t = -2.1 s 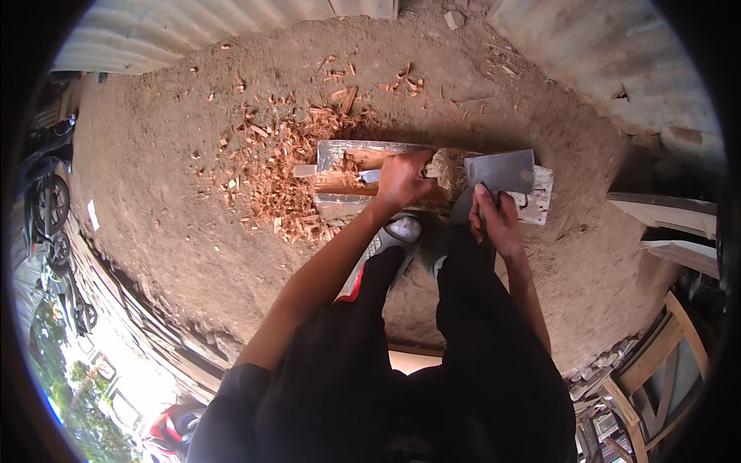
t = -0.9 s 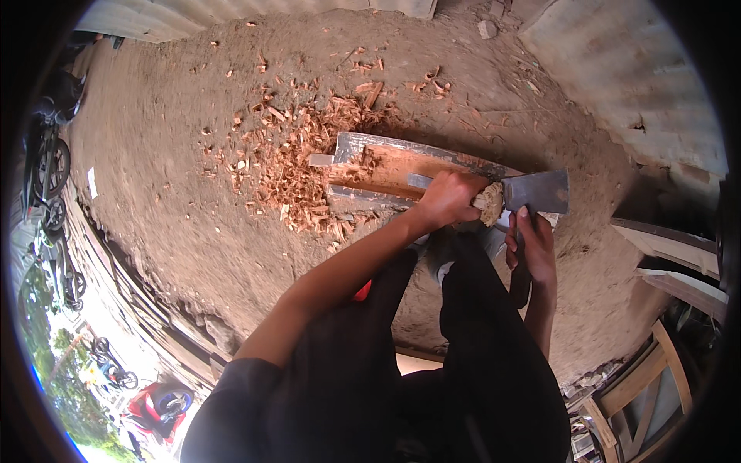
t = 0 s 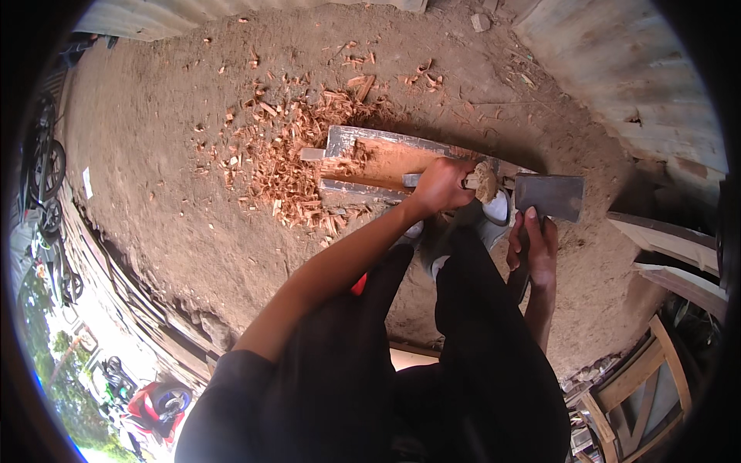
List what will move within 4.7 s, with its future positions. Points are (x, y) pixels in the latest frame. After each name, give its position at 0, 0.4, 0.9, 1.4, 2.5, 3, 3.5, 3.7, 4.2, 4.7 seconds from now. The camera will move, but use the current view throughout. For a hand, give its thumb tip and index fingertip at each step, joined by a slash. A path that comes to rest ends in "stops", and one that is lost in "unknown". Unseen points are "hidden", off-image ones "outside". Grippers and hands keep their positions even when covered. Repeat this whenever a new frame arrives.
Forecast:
steel hatchet with dark handle: (541, 211) (521, 207) (540, 206) (521, 205) (537, 207) (529, 202) (517, 206) (538, 204) (520, 205) (514, 209)
right hand: (524, 208)/(517, 228) (514, 203)/(507, 222) (530, 200)/(520, 224) (512, 205)/(506, 227) (524, 198)/(512, 217) (521, 200)/(514, 224) (511, 200)/(503, 217) (531, 197)/(519, 217) (513, 204)/(507, 225) (509, 204)/(499, 224)

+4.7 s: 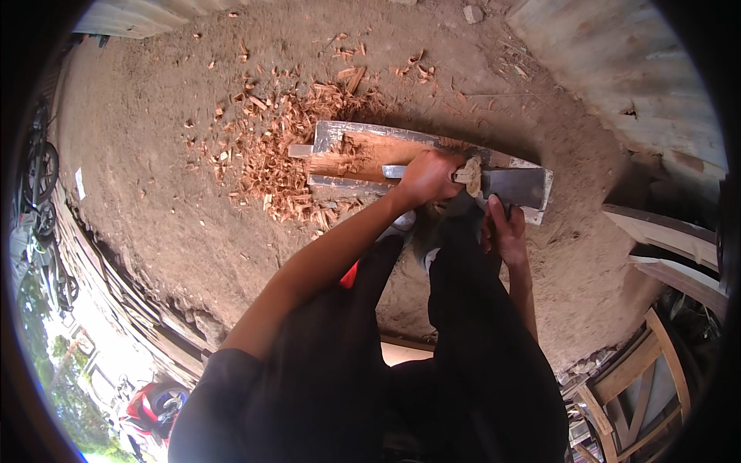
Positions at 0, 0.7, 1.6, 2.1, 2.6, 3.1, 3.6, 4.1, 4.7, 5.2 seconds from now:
steel hatchet with dark handle: (508, 200) (512, 195) (525, 202) (508, 198) (519, 200) (524, 199) (508, 194) (514, 202) (520, 196) (509, 202)
left hand: (456, 182)/(455, 169) (455, 189)/(455, 176) (456, 187)/(456, 172) (454, 187)/(454, 173) (454, 184)/(453, 172) (454, 184)/(453, 171) (449, 191)/(452, 177) (451, 188)/(452, 174) (448, 189)/(449, 173) (444, 198)/(452, 182)

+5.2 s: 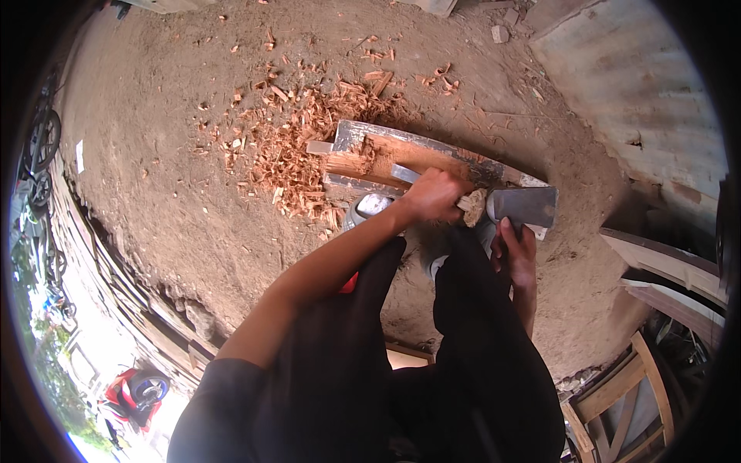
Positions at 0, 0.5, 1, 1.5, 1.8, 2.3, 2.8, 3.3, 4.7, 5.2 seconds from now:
chisel with frayed wooden handle: (438, 191) (445, 187) (446, 184) (441, 174) (440, 175) (438, 174) (438, 176) (438, 177) stops
steel hatchet with dark handle: (519, 218) (549, 211) (542, 204) (521, 203) (520, 199) (534, 195) (518, 200) (521, 204) (527, 200) (508, 202)
left hand: (456, 209)/(465, 194) (465, 201)/(468, 188) (468, 194)/(467, 181) (467, 182)/(469, 166) (463, 184)/(465, 167) (463, 183)/(462, 164) (463, 183)/(461, 166) (463, 187)/(458, 173) (459, 194)/(456, 178) (458, 193)/(457, 174)
right hand: (504, 218)/(499, 228) (538, 222)/(531, 213) (517, 220)/(515, 211) (501, 224)/(504, 213) (495, 219)/(500, 211) (506, 216)/(509, 207) (498, 226)/(504, 214) (493, 221)/(501, 211) (501, 228)/(506, 214) (495, 225)/(504, 211)

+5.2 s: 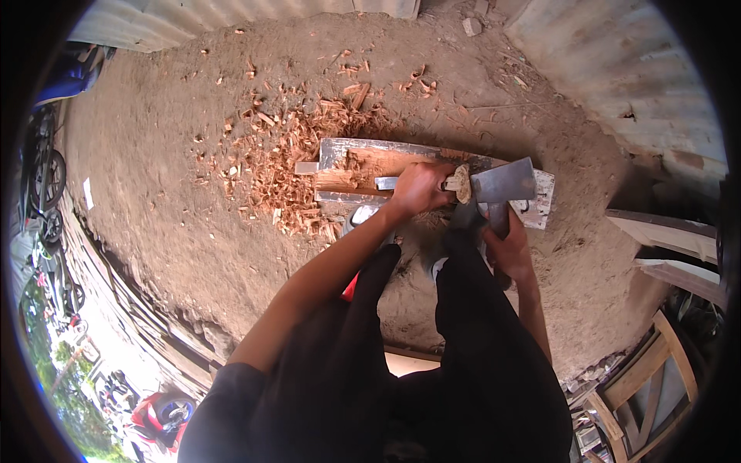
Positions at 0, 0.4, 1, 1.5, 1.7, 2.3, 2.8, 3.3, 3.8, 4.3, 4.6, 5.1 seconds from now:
chisel with frayed wooden handle: (424, 183) (426, 185) (424, 187) (422, 187) (420, 186) (417, 178) (414, 181) (418, 183) (371, 183) (393, 184) (280, 204) (332, 176)
steel hatchet with dark handle: (501, 197) (524, 196) (508, 194) (499, 200) (512, 198) (510, 197) (495, 190) (499, 191) (494, 195) stops
left hand: (451, 194)/(447, 175) (450, 198)/(449, 177) (447, 198)/(448, 178) (446, 200)/(454, 173) (446, 199)/(453, 174) (441, 189)/(441, 168) (445, 193)/(443, 175) (440, 195)/(446, 177) (411, 189)/(402, 178) (407, 189)/(407, 186) (298, 192)/(295, 202) (323, 169)/(329, 178)
right hand: (490, 222)/(498, 206) (493, 226)/(497, 211) (490, 226)/(495, 211) (487, 226)/(492, 209) (487, 227)/(492, 212) (481, 221)/(489, 204) (480, 218)/(487, 200) (478, 221)/(485, 202) (476, 229)/(482, 211) stops

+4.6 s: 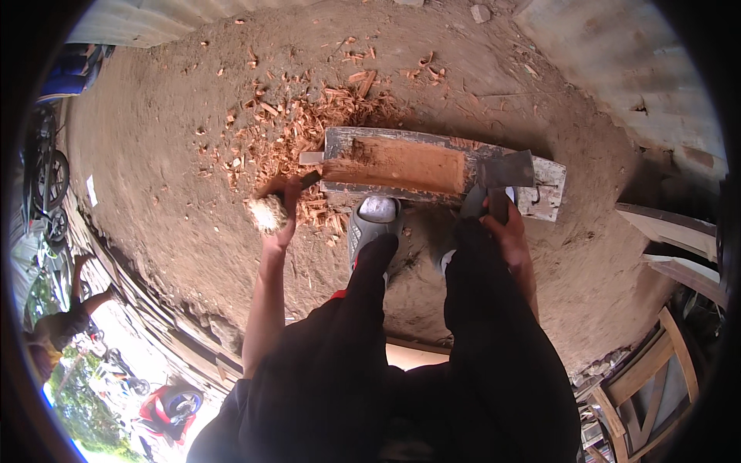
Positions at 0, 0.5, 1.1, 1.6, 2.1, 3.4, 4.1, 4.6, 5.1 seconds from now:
chisel with frayed wooden handle: (286, 196) (340, 166) (316, 179) (379, 193) (407, 203) (299, 182) (275, 192) (325, 181) (389, 167)
left hand: (304, 183)/(301, 193) (330, 159)/(336, 169) (324, 170)/(324, 171) (398, 206)/(402, 201) (412, 230)/(431, 216) (294, 172)/(298, 173) (285, 176)/(284, 173) (321, 169)/(321, 164) (379, 153)/(380, 152)

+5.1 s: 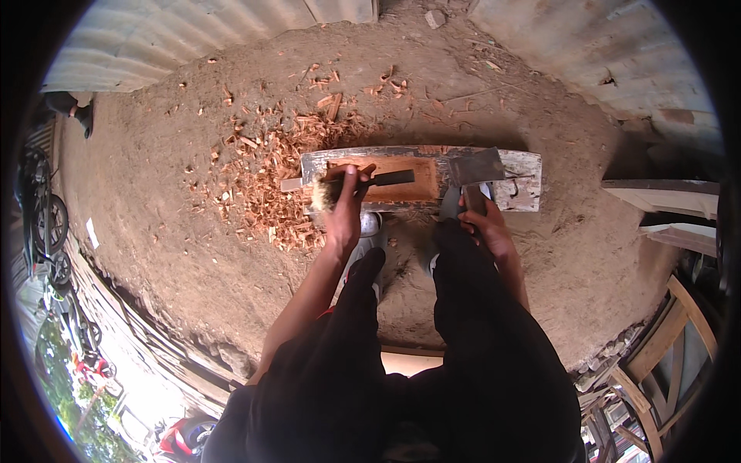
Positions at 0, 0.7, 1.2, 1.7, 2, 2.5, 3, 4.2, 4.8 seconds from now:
chisel with frayed wooden handle: (361, 183) (375, 180) (351, 190) (255, 216) (298, 204) (277, 209) (302, 194) (375, 187) (290, 198)
left hand: (349, 171)/(352, 170) (373, 167)/(372, 167) (347, 176)/(347, 176) (255, 201)/(257, 202) (294, 193)/(294, 190) (281, 189)/(280, 183) (311, 182)/(308, 177) (364, 175)/(362, 168) (292, 185)/(287, 177)

